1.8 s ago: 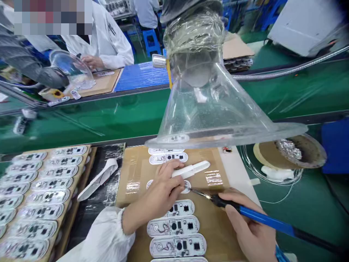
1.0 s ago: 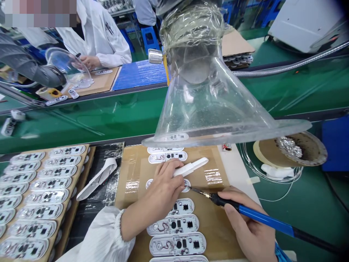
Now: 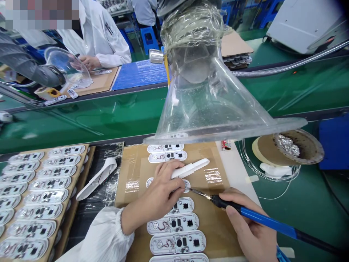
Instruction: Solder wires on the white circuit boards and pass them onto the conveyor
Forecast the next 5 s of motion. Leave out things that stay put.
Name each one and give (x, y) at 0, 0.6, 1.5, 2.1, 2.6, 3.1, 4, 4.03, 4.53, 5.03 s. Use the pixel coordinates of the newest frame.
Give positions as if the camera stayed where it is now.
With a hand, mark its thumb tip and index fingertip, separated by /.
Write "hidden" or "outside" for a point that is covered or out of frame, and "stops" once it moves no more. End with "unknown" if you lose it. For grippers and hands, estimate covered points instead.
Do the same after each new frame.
blue soldering iron: (257, 217) (254, 219) (255, 215) outside (255, 210) (252, 212) (260, 214) (260, 214) (270, 216) (283, 221)
white plastic housing: (190, 168) (192, 169) (189, 167) (191, 166) (187, 166) (189, 165) (193, 166) (193, 166) (201, 171) (206, 178)
left hand: (180, 186)/(182, 195) (182, 185)/(183, 193) (180, 183)/(183, 188) stops
right hand: (226, 203)/(220, 199) (223, 203)/(217, 200) (225, 201)/(218, 196) outside/(344, 167) (226, 198)/(221, 193) (224, 199)/(217, 194) (230, 199)/(223, 194) (229, 199)/(223, 194) (237, 199)/(232, 192) (247, 198)/(242, 192)

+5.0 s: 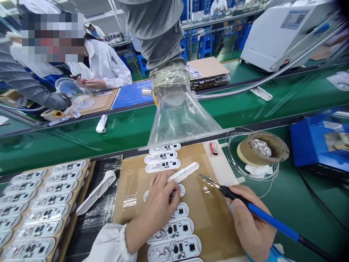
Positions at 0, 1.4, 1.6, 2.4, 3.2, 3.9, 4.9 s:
blue soldering iron: (262, 214) hidden (240, 200) (234, 196) (237, 200) (271, 235) (251, 234)
white plastic housing: (183, 173) (92, 120) stops
white oval circuit board: (165, 193) (95, 133) stops
white plastic housing: (97, 192) (89, 206) (128, 199) (195, 203) (194, 198) (187, 191) (185, 187)
left hand: (173, 188)/(177, 193) (105, 180)/(107, 188) (124, 172)/(126, 176) (175, 180)/(179, 183) (185, 199)/(185, 205) (177, 207)/(181, 212) (177, 206)/(180, 211)

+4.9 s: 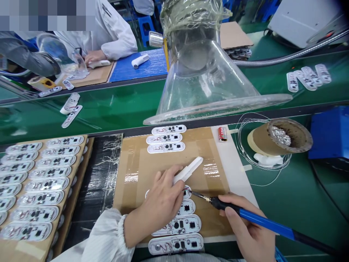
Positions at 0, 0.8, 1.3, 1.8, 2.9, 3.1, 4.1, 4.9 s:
blue soldering iron: (255, 218) (254, 216) (260, 218) (264, 216) (259, 220) (258, 220) (253, 215) (254, 214)
right hand: (225, 205)/(220, 199) (224, 203)/(218, 198) (228, 203)/(224, 197) (233, 202)/(228, 196) (228, 206)/(223, 201) (226, 205)/(221, 200) (224, 203)/(219, 198) (225, 201)/(220, 196)

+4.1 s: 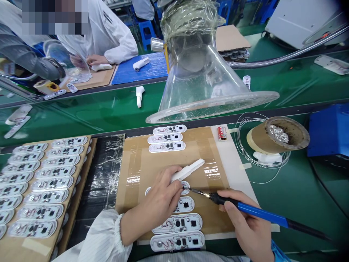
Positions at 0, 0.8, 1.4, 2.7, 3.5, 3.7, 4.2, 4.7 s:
blue soldering iron: (252, 210) (252, 210) (254, 211) (258, 212) (261, 211) (261, 212) (258, 214) (257, 220)
right hand: (224, 199)/(219, 195) (225, 198)/(220, 193) (225, 198)/(220, 194) (228, 198)/(224, 194) (231, 198)/(226, 194) (231, 199)/(226, 194) (229, 201)/(223, 198) (227, 207)/(222, 202)

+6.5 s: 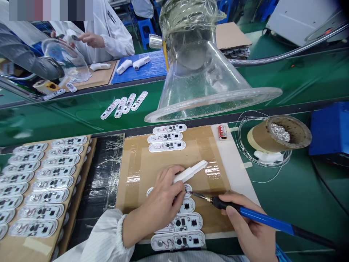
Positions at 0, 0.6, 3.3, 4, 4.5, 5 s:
blue soldering iron: (256, 216) (264, 216) hidden hidden (256, 174) (254, 176)
white plastic housing: (190, 172) (191, 172) (60, 97) stops
white plastic housing: hidden hidden (171, 88) (156, 99) (152, 158) (167, 158)
left hand: (182, 188)/(184, 196) (182, 188)/(185, 196) (175, 91)/(169, 91) (159, 102)/(156, 104) (139, 166)/(147, 168) (151, 148)/(159, 152)

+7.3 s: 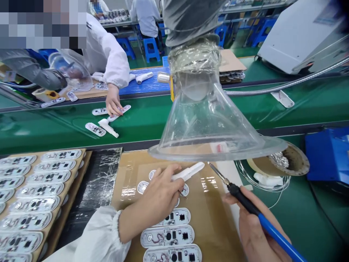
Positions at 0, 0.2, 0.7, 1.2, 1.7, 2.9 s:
blue soldering iron: (263, 221) (254, 229) (252, 224) stops
white plastic housing: (189, 172) (187, 172) (184, 174) (183, 176) (183, 176) (186, 172)
right hand: (246, 210)/(240, 191) (232, 217)/(226, 207) (225, 210)/(220, 204) (224, 208)/(219, 202) (224, 208)/(218, 203) (226, 206)/(220, 200)

